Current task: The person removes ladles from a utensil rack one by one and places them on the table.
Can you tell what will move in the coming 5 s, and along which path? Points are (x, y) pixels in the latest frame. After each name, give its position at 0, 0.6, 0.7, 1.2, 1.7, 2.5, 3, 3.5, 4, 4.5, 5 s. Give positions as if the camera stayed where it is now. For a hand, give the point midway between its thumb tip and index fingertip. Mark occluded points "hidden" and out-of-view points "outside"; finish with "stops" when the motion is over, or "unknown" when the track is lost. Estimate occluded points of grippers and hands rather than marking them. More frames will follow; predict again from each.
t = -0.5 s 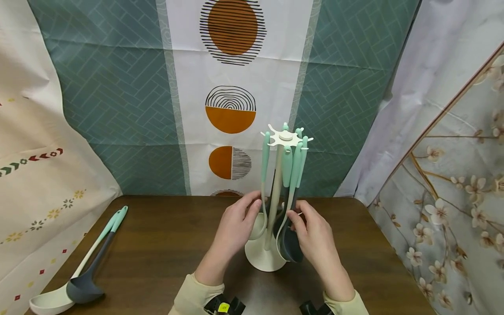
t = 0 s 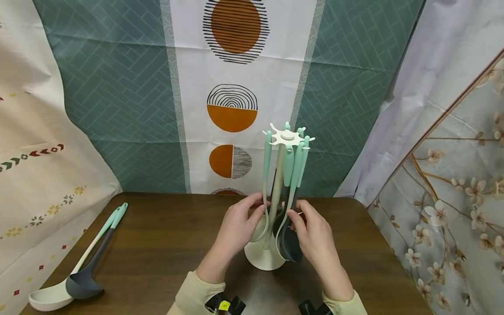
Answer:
white ladle with mint handle: (265, 193) (262, 193) (262, 192) (260, 191) (257, 190) (254, 189) (249, 192) (241, 197) (229, 202) (215, 205) (199, 209)
left hand: (265, 204) (264, 205) (264, 205) (262, 204) (259, 203) (256, 202) (251, 204) (242, 208) (229, 212) (214, 216) (196, 219)

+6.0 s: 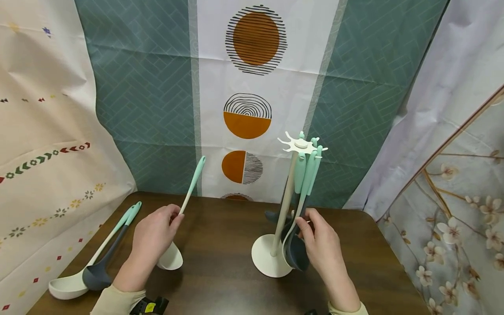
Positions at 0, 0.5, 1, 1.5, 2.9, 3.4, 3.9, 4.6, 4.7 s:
white ladle with mint handle: (183, 210) (170, 211) (153, 214) (139, 221) (132, 233) (132, 235) (132, 232) (131, 237) (131, 237)
left hand: (178, 218) (166, 219) (149, 221) (133, 227) (123, 240) (123, 243) (125, 239) (123, 245) (122, 245)

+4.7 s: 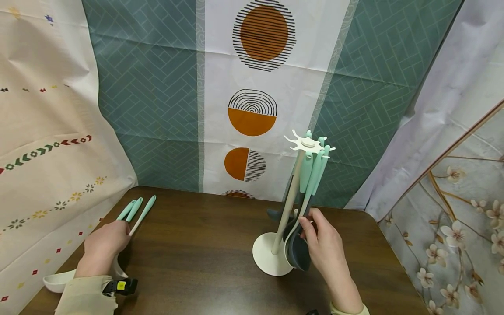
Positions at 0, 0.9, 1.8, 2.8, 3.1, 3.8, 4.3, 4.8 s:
left hand: (123, 240) (122, 241) (123, 241) (150, 219) (168, 219) (205, 215) (232, 220) (244, 224)
right hand: (299, 221) (299, 221) (299, 221) (298, 223) (301, 219) (310, 202) (304, 209) (302, 210)

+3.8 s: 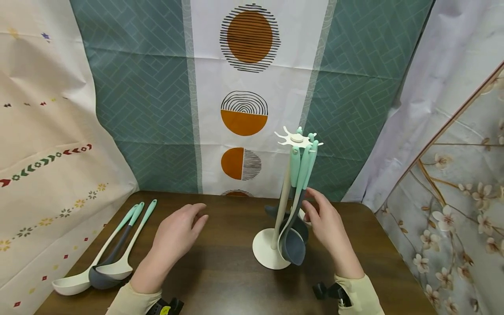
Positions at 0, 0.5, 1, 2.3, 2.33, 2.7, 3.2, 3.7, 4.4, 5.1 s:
dark gray ladle with mint handle: (298, 207) (298, 207) (298, 207) (286, 202) (286, 202) (284, 202) (280, 201) (279, 201) (279, 201) (281, 205)
left hand: (203, 213) (229, 217) (241, 219) (272, 222) (273, 222) (273, 223) (268, 220) stops
right hand: (303, 195) (299, 203) (297, 204) (295, 213) (295, 213) (293, 215) stops

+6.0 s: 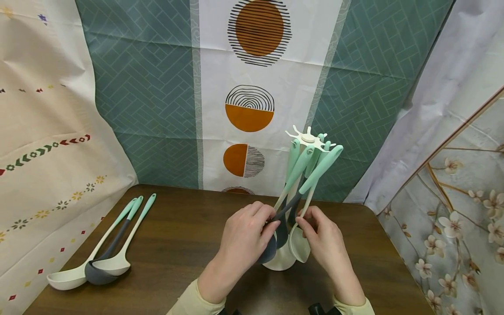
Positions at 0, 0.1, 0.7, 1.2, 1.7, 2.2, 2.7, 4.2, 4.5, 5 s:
dark gray ladle with mint handle: (287, 207) (288, 206) (279, 204) (263, 203) (246, 201) (224, 199) (213, 200) (175, 208) (167, 214) (160, 219)
left hand: (275, 223) (275, 223) (267, 224) (253, 220) (238, 218) (218, 213) (206, 214) (168, 221) (161, 225) (152, 228)

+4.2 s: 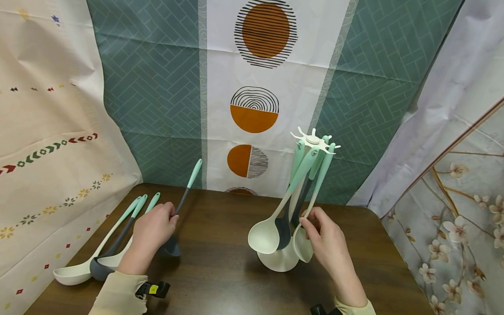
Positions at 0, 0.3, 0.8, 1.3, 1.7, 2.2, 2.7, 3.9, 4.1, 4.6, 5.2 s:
dark gray ladle with mint handle: (180, 207) (171, 213) (164, 217) (156, 223) (152, 225) (152, 227) (151, 228) (166, 196) stops
left hand: (172, 220) (165, 224) (156, 226) (148, 232) (145, 233) (145, 236) (144, 237) (156, 214) (168, 211) (187, 210) (233, 209)

